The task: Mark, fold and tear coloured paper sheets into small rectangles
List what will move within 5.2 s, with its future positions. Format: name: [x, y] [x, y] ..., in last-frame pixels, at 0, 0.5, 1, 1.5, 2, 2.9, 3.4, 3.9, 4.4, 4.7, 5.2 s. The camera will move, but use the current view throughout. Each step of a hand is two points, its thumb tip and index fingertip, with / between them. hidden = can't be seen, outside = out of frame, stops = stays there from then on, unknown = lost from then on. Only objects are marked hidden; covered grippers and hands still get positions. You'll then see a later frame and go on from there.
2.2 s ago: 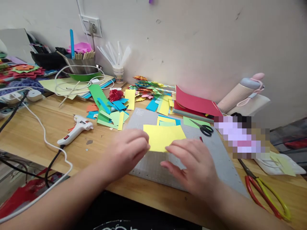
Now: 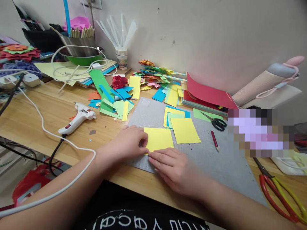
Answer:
left hand: [147, 149]/[144, 147] [143, 144]/[143, 145] [142, 144]/[143, 145] [142, 144]/[143, 144] [142, 144]/[142, 145] [153, 147]/[148, 132] [155, 137]/[150, 132] [151, 135]/[146, 132] [150, 134]/[148, 127] [148, 146]/[148, 143] [148, 150]/[148, 145]
right hand: [157, 169]/[147, 161] [158, 170]/[143, 163] [159, 168]/[144, 163] [159, 170]/[143, 165] [156, 172]/[143, 165] [154, 172]/[144, 166] [156, 173]/[143, 166] [157, 174]/[146, 166] [157, 176]/[149, 173] [156, 175]/[150, 171] [155, 172]/[147, 159]

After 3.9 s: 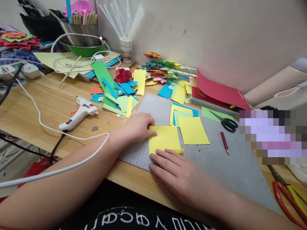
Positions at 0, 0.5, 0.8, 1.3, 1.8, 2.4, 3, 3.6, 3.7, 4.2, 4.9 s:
left hand: [156, 133]/[151, 130] [156, 132]/[153, 125] [153, 146]/[154, 143] [153, 150]/[153, 144] [154, 151]/[152, 144] [154, 150]/[154, 143] [166, 150]/[161, 151] [167, 148]/[163, 149] [167, 150]/[166, 153] [152, 169]/[162, 160] [162, 171]/[165, 165]
right hand: [163, 177]/[151, 167] [163, 179]/[154, 174] [162, 178]/[155, 173] [161, 174]/[152, 160] [183, 170]/[173, 160] [193, 153]/[193, 154] [175, 154]/[177, 156] stops

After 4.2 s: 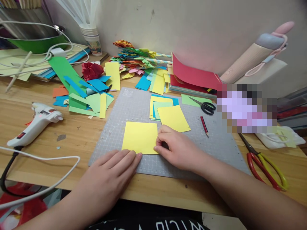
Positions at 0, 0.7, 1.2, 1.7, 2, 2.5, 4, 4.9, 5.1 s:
yellow paper sheet: [141, 137] [140, 138] [140, 137] [141, 137] [141, 136] [140, 138] [144, 138] stops
left hand: [129, 171]/[141, 159] [142, 171]/[146, 163] [148, 169]/[158, 156] [144, 166]/[150, 157] [141, 163]/[145, 156] [121, 152]/[119, 155] [142, 146]/[140, 144] [142, 148]/[138, 144] [141, 148]/[138, 147]
right hand: [157, 147]/[160, 150] [156, 147]/[160, 150] [159, 145]/[162, 150] [160, 150]/[152, 150] [160, 155]/[150, 152] [155, 156]/[150, 147] [143, 173]/[137, 159] [170, 164]/[164, 163] [159, 168]/[148, 161]

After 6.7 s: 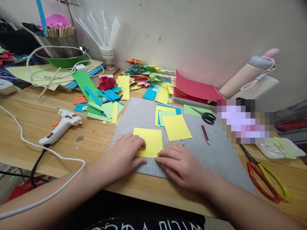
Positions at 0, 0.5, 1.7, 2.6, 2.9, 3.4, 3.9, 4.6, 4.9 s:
yellow paper sheet: [148, 142] [154, 131] [148, 147] [148, 145] [149, 144] [150, 143] [150, 141] [148, 146] [149, 145]
left hand: [146, 160]/[144, 151] [149, 142]/[142, 129] [140, 164]/[148, 161] [139, 155]/[135, 158] [140, 159]/[153, 158] [148, 166]/[164, 160] [153, 167]/[162, 160] [121, 164]/[130, 163] [136, 172]/[145, 174]
right hand: [164, 166]/[154, 162] [181, 155]/[181, 141] [166, 163]/[159, 161] [162, 155]/[165, 160] [161, 155]/[165, 161] [172, 151]/[165, 153] [169, 162]/[163, 164] [168, 164]/[163, 163] [167, 165]/[163, 166]

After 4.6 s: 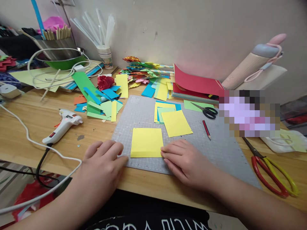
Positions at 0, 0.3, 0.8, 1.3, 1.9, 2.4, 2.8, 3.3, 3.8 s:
yellow paper sheet: [147, 142] [147, 142] [146, 142] [147, 143] [147, 142] [147, 143] [147, 143] [153, 144] [164, 167]
left hand: [119, 161]/[129, 160] [134, 169]/[143, 171] [134, 169]/[140, 170] [134, 169]/[140, 171] [138, 173]/[141, 174] [116, 168]/[123, 176] [111, 168]/[121, 176] [152, 163]/[148, 164] [157, 141]/[153, 143]
right hand: [167, 160]/[162, 159] [165, 161]/[162, 162] [163, 168]/[157, 173] [182, 170]/[176, 175] [181, 172]/[175, 175] [182, 171]/[176, 175] [183, 171]/[177, 175] [182, 165]/[177, 167] [168, 148]/[166, 150]

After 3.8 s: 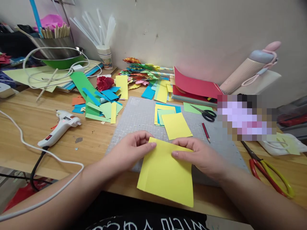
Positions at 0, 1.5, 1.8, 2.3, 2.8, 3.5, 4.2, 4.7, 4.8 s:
yellow paper sheet: [166, 171] [167, 161] [169, 176] [171, 182] [167, 180] [160, 154] [161, 157] [160, 145] [161, 145]
left hand: [159, 145]/[155, 147] [163, 139]/[158, 147] [168, 149]/[163, 156] [169, 153]/[163, 161] [168, 147]/[162, 156] [137, 146]/[147, 136] [139, 145]/[146, 136] [143, 145]/[147, 137] [142, 145]/[147, 138]
right hand: [170, 152]/[168, 154] [167, 147]/[167, 143] [166, 155]/[169, 162] [163, 159]/[175, 164] [163, 153]/[169, 159] [173, 139]/[181, 149] [175, 143]/[184, 153] [172, 142]/[179, 153] [171, 140]/[179, 152]

